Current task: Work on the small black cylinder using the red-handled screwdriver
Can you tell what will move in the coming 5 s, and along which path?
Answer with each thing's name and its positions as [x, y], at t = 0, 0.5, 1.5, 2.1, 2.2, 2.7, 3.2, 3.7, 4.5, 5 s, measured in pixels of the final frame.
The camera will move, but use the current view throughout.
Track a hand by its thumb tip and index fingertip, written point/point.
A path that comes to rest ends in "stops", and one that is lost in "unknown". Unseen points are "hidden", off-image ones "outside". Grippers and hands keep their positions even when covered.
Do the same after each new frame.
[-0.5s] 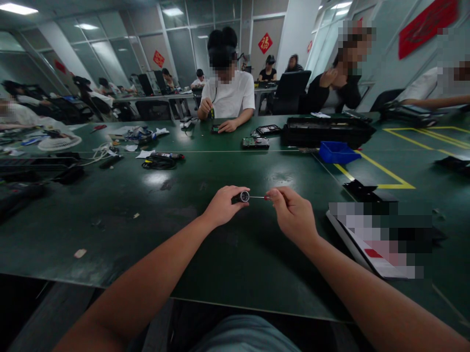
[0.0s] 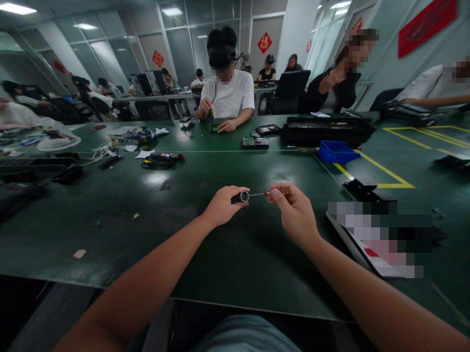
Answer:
right hand: [272, 190]/[269, 189] [280, 182]/[275, 190] [271, 189]/[272, 197] [272, 193]/[265, 197] [273, 192]/[266, 194] [280, 183]/[274, 189] [281, 184]/[274, 187] [268, 191]/[272, 200] [275, 187]/[269, 188] [284, 182]/[277, 187]

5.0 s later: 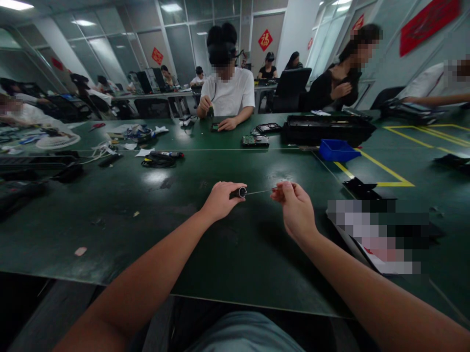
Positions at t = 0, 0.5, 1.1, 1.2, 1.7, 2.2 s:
left hand: [244, 199]/[247, 188] [244, 201]/[248, 189] [242, 201]/[244, 192] [240, 197]/[241, 188] [241, 195]/[242, 192] [244, 201]/[244, 202]
right hand: [284, 180]/[277, 185] [274, 187]/[269, 188] [271, 189]/[268, 191] stops

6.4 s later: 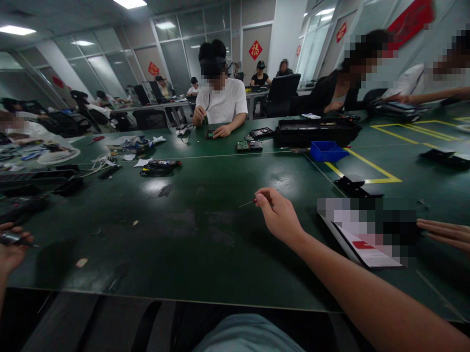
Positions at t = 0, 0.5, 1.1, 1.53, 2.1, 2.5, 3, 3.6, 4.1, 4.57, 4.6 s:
small black cylinder with silver rim: hidden hidden [85, 201] [223, 194] [236, 199] stops
red-handled screwdriver: [255, 200] [255, 201] [254, 202] [255, 200] [259, 203] [261, 192] [261, 193] [260, 197] [262, 193] [266, 191] [266, 191]
right hand: [258, 195]/[255, 198] [257, 195]/[254, 199] [256, 195]/[254, 199] [257, 195]/[256, 197] [261, 191]/[261, 198] [269, 188]/[265, 188] [265, 189]/[265, 194] [260, 197]/[260, 196] [267, 191]/[264, 188] [277, 181]/[272, 186] [277, 181]/[272, 186]

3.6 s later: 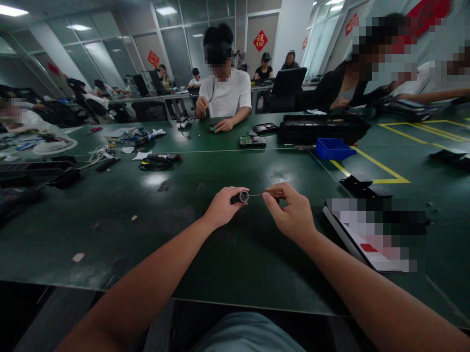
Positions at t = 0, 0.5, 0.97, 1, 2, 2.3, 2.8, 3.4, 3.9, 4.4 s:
right hand: [265, 195]/[265, 194] [273, 189]/[270, 186] [284, 178]/[278, 184] [283, 179]/[278, 184] [262, 194]/[266, 197] [265, 199]/[259, 191] [267, 191]/[261, 193] [275, 185]/[270, 186] [284, 179]/[277, 184] [266, 188]/[269, 198]

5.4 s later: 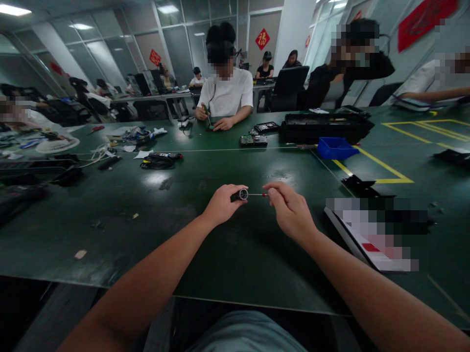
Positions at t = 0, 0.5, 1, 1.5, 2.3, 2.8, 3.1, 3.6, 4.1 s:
small black cylinder with silver rim: [239, 196] [240, 194] [238, 193] [238, 194] [232, 187] [232, 183] [225, 180] [216, 176] [131, 179]
red-handled screwdriver: [265, 195] [270, 188] [272, 187] [270, 188] [269, 190] [273, 187] [274, 188] [272, 190] [269, 191]
left hand: [246, 201]/[249, 189] [246, 198]/[250, 186] [245, 198]/[248, 186] [243, 199]/[247, 186] [240, 193]/[239, 181] [243, 184]/[241, 184] [253, 198]/[252, 193] [229, 176]/[226, 179] [130, 171]/[134, 171]
right hand: [270, 190]/[262, 188] [281, 178]/[274, 183] [286, 178]/[278, 182] [280, 182]/[273, 184] [274, 184]/[270, 188] [283, 182]/[277, 183] [284, 184]/[277, 184] [281, 184]/[274, 184] [278, 185]/[271, 186]

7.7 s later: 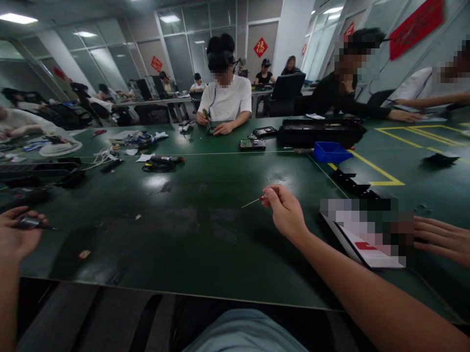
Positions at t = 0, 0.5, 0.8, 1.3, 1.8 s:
small black cylinder with silver rim: hidden [44, 219] [57, 212] [151, 187] [233, 188]

